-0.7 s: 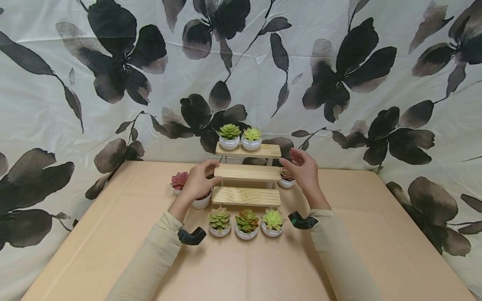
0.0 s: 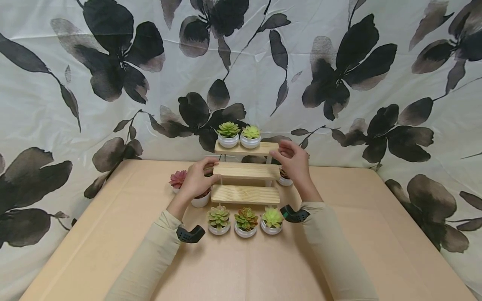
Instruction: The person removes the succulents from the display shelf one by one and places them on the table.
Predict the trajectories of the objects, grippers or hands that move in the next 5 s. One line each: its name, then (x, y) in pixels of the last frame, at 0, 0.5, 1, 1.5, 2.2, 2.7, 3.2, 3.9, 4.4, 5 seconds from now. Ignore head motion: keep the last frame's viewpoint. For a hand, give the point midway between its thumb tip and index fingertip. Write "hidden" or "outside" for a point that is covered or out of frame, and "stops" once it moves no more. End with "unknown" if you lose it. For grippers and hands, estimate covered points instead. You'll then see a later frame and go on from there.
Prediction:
pale green succulent in white pot: (250, 138) (250, 138) (250, 138) (250, 138) (250, 137) (250, 136) (251, 137) (256, 139) (261, 140) (268, 143)
right hand: (275, 146) (267, 143) (260, 143) (254, 140) (251, 136) (248, 136) (250, 136) (255, 137) (260, 139) (267, 143)

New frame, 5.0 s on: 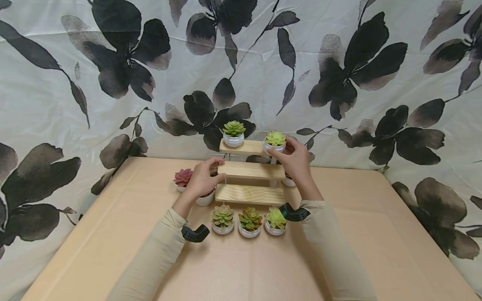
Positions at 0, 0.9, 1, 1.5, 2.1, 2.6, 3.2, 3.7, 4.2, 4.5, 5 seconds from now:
pale green succulent in white pot: (275, 143) (292, 153) (293, 155) (298, 164) (304, 173) (304, 179) (303, 183) (302, 186) (300, 195) (296, 198) (295, 199)
right hand: (273, 143) (291, 154) (293, 155) (298, 164) (304, 173) (305, 179) (304, 184) (303, 187) (299, 194) (297, 198) (296, 198)

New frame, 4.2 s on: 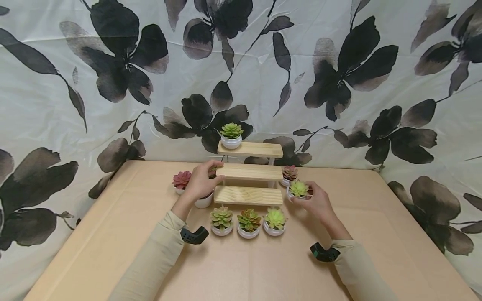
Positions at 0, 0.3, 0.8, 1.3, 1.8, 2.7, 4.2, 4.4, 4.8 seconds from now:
pale green succulent in white pot: (298, 191) (295, 195) (293, 195) (292, 195) (286, 191) stops
right hand: (297, 192) (295, 195) (294, 196) (293, 192) (297, 183) (289, 169) (265, 152) (260, 150) (254, 148)

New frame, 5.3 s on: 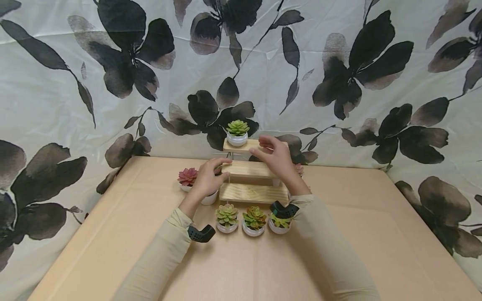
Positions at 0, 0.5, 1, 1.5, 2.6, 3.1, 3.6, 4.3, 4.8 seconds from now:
darker green succulent in white pot: (237, 133) (237, 133) (237, 133) (236, 133) (236, 134) (240, 133) (245, 134) (255, 138) (267, 143)
right hand: (253, 143) (247, 141) (243, 137) (239, 135) (235, 136) (239, 136) (243, 136) (252, 140) (264, 145)

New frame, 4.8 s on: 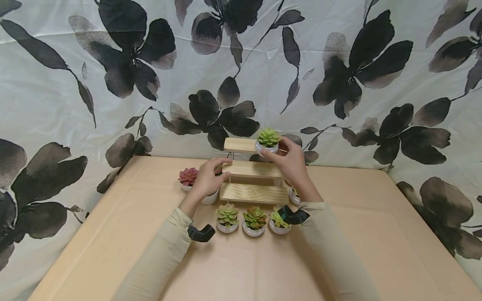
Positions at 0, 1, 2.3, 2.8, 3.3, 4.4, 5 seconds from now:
darker green succulent in white pot: (267, 142) (291, 152) (317, 166) (320, 170) (322, 175) (319, 184) hidden
right hand: (265, 144) (290, 154) (316, 168) (319, 171) (321, 176) (319, 185) unknown

